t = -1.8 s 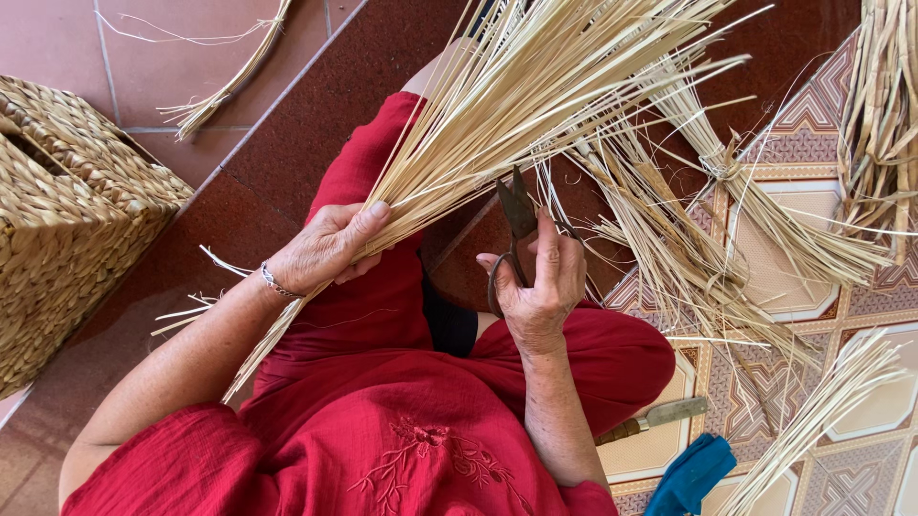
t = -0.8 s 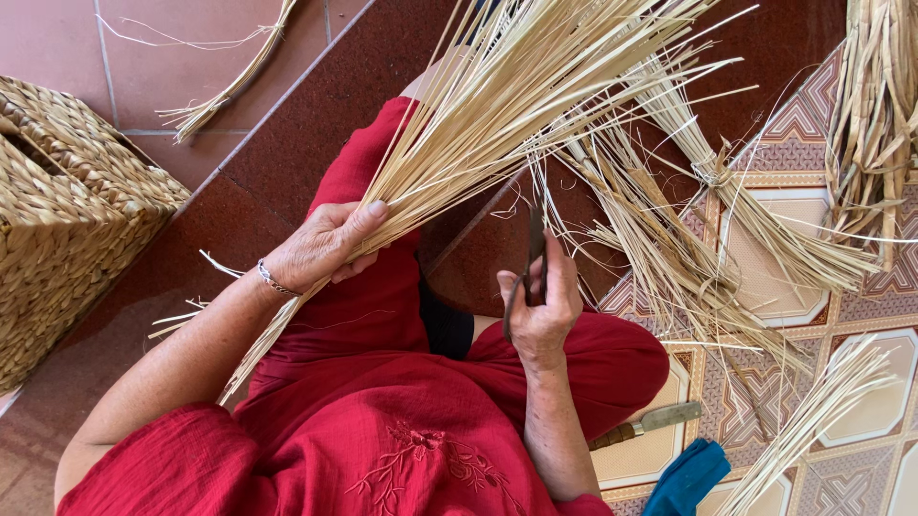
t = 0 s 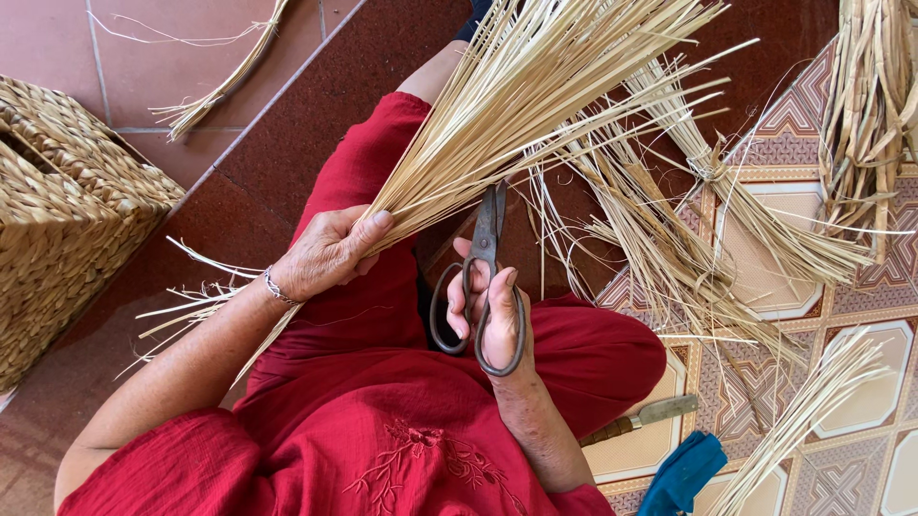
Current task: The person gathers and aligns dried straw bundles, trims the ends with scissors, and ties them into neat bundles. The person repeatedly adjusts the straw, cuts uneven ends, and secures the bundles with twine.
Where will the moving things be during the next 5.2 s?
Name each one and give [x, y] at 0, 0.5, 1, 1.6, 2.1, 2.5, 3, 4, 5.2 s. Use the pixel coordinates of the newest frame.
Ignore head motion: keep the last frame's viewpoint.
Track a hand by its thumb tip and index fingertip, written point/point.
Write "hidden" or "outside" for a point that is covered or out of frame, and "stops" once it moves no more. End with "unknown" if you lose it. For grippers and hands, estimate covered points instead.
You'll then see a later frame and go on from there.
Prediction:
large bundle of pale straw: [445, 163] [443, 156] [442, 162] [450, 158] [452, 161] [450, 156] [410, 146] [427, 156] [426, 155]
dark metal scissors: [482, 269] [489, 278] [503, 273] [503, 246] [496, 245] [489, 269] [476, 272] [482, 258] [505, 257]
left hand: [384, 216]/[400, 235] [380, 211]/[396, 234] [371, 197]/[386, 244] [383, 200]/[398, 237] [387, 205]/[403, 228] [384, 202]/[396, 231] [392, 222]/[396, 206] [399, 232]/[406, 212] [392, 217]/[383, 237]
right hand: [517, 271]/[459, 242] [520, 286]/[469, 249] [497, 276]/[496, 243] [469, 268]/[518, 215] [469, 262]/[511, 216] [461, 277]/[485, 234] [449, 291]/[474, 248] [454, 272]/[492, 226] [468, 271]/[513, 221]

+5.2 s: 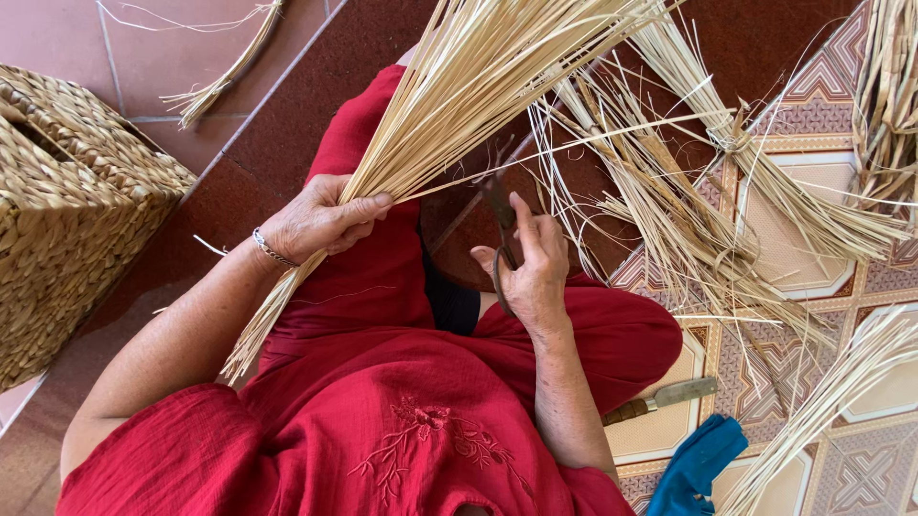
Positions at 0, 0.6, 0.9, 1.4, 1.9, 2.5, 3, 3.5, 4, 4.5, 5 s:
large bundle of pale straw: [419, 133] [420, 136] [425, 132] [458, 131] [501, 160] [491, 162] [470, 171] [451, 190] [468, 180] [475, 160] [486, 162]
dark metal scissors: [505, 236] [505, 229] [521, 228] [519, 217] hidden hidden hidden hidden hidden [558, 254] [558, 254]
left hand: [386, 199]/[379, 221] [387, 202]/[381, 220] [379, 185]/[387, 215] [395, 201]/[392, 221] [410, 217]/[416, 225] [402, 197]/[407, 224] [394, 186]/[403, 189] [382, 180]/[391, 186] [412, 236]/[398, 201] [405, 212]/[419, 214] [406, 209]/[423, 204]
right hand: [468, 253]/[512, 199] [496, 232]/[492, 214] [505, 235]/[530, 215] [500, 242]/[530, 208] [536, 183]/[556, 155] [510, 202]/[525, 161] [501, 205]/[511, 184] [491, 219]/[508, 186] [485, 203]/[509, 172] [478, 204]/[502, 168] [462, 199]/[463, 195]

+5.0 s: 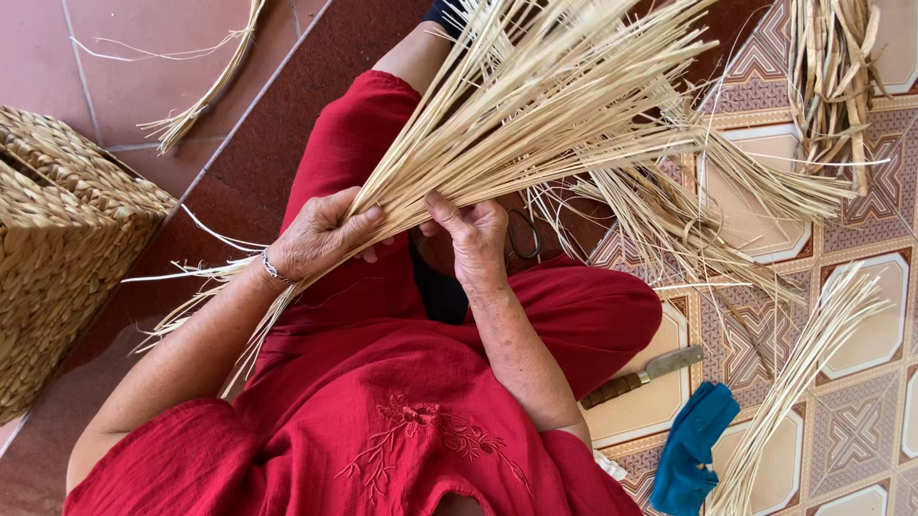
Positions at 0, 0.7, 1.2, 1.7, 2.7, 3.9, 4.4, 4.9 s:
large bundle of pale straw: [452, 162] [447, 165] [449, 167] [448, 166] [441, 162] [474, 215] [482, 203] [454, 214]
left hand: [379, 213]/[397, 208] [382, 241]/[389, 232] [382, 242]/[387, 235] [377, 233]/[380, 237] [377, 234]/[376, 239] [394, 265]/[392, 244] [398, 258]/[395, 235] [403, 257]/[386, 240]
right hand: [431, 198]/[433, 195] [495, 210]/[513, 214] [592, 173]/[596, 183] [697, 195]/[729, 198] [688, 212]/[675, 213] [637, 189]/[661, 194] [695, 192]/[694, 189] [533, 251]/[621, 183]

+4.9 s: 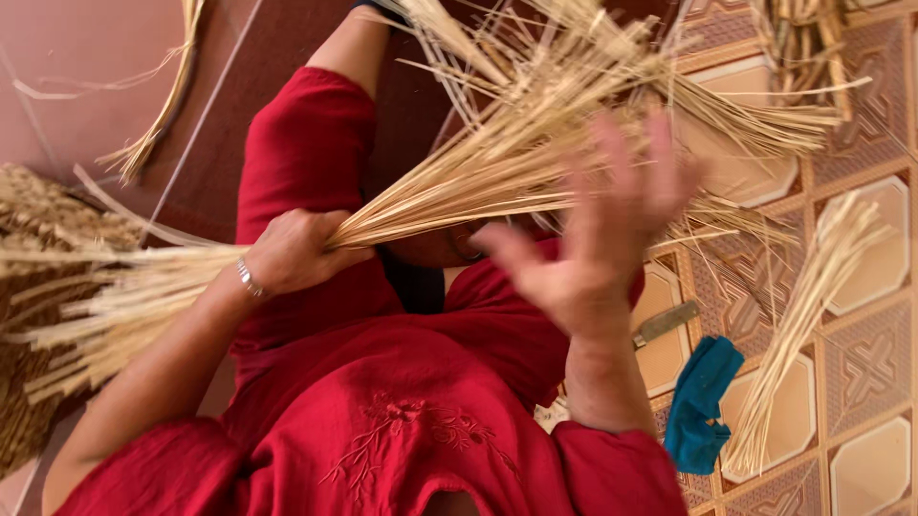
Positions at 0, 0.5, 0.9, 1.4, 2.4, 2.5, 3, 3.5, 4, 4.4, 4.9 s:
large bundle of pale straw: [416, 205] [350, 187] [389, 78] outside [354, 90] [350, 94] [348, 125] [337, 124] [332, 125] [350, 133] [375, 189]
left hand: [369, 257]/[351, 242] [358, 215]/[384, 162] [378, 235]/[382, 223] [384, 164]/[400, 95] [307, 11]/outside [305, 18]/outside [292, 53]/[274, 29] [285, 57]/[258, 26] [241, 44]/[248, 24] [256, 182]/[282, 152] [234, 209]/[206, 189]
right hand: [489, 233]/[559, 152] [477, 190]/[473, 182] [464, 181]/[490, 138] [527, 74]/[557, 55] [446, 211]/[416, 216] [444, 216]/[408, 218] [437, 212]/[393, 222] [415, 217]/[386, 223] [424, 220]/[399, 221] [462, 214]/[470, 188] [476, 248]/[479, 218]

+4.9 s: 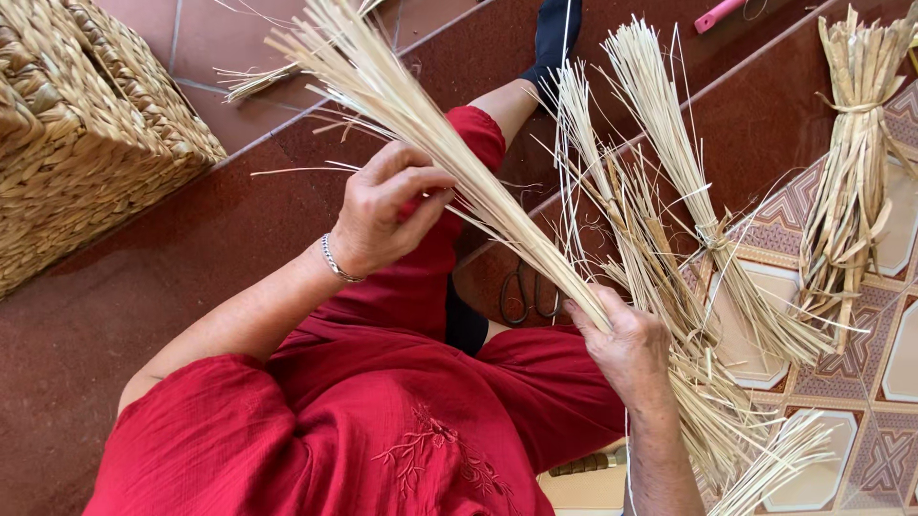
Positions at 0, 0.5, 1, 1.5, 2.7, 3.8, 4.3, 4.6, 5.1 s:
large bundle of pale straw: [509, 222] [513, 254] [511, 250] [515, 248] [495, 226] [519, 215] [518, 221] [517, 225] [520, 247]
left hand: [450, 192]/[450, 169] [447, 156]/[441, 165] [140, 37]/[150, 99] [415, 207]/[415, 190] [514, 248]/[517, 247] [297, 154]/[300, 139] [430, 171]/[425, 176] [243, 77]/[262, 111] [475, 212]/[478, 201]
right hand: [572, 309]/[585, 287] [571, 309]/[578, 279] [567, 292]/[574, 265] [556, 297]/[574, 264] [558, 293]/[564, 293] [588, 253]/[575, 282] [587, 262]/[576, 293] [578, 274]/[592, 303] [547, 290]/[586, 303]

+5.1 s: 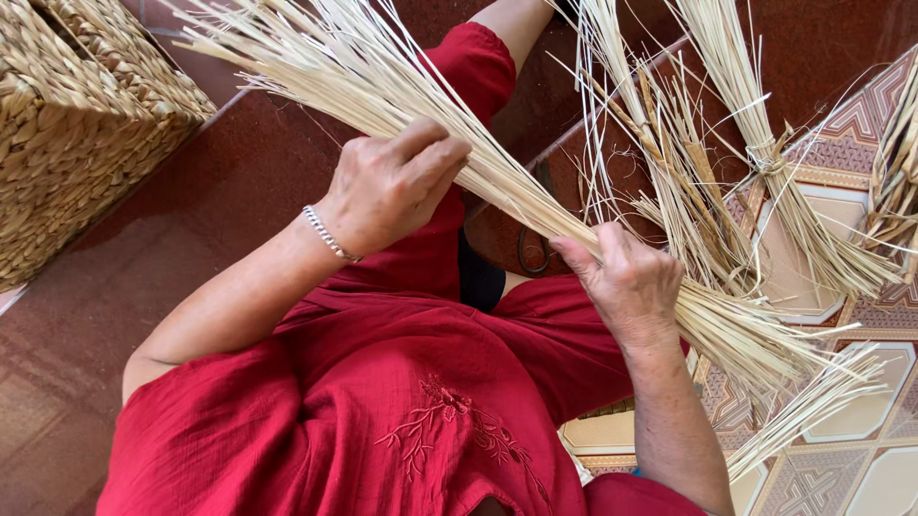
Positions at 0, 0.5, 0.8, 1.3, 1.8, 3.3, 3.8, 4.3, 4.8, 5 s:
large bundle of pale straw: [524, 198] [523, 213] [517, 207] [505, 203] [510, 195] [502, 198] [500, 205] [517, 209] [507, 199] [519, 208]
left hand: [462, 164]/[463, 150] [463, 131]/[457, 142] [135, 19]/[157, 81] [404, 171]/[394, 166] [404, 142]/[405, 152] unknown
right hand: [555, 246]/[600, 258] [542, 252]/[590, 250] [545, 249]/[592, 248] [544, 249]/[592, 242] [548, 249]/[589, 246] [586, 233]/[601, 234] [599, 229]/[600, 241] [604, 235]/[598, 230] [603, 236]/[597, 217] [607, 225]/[599, 216]

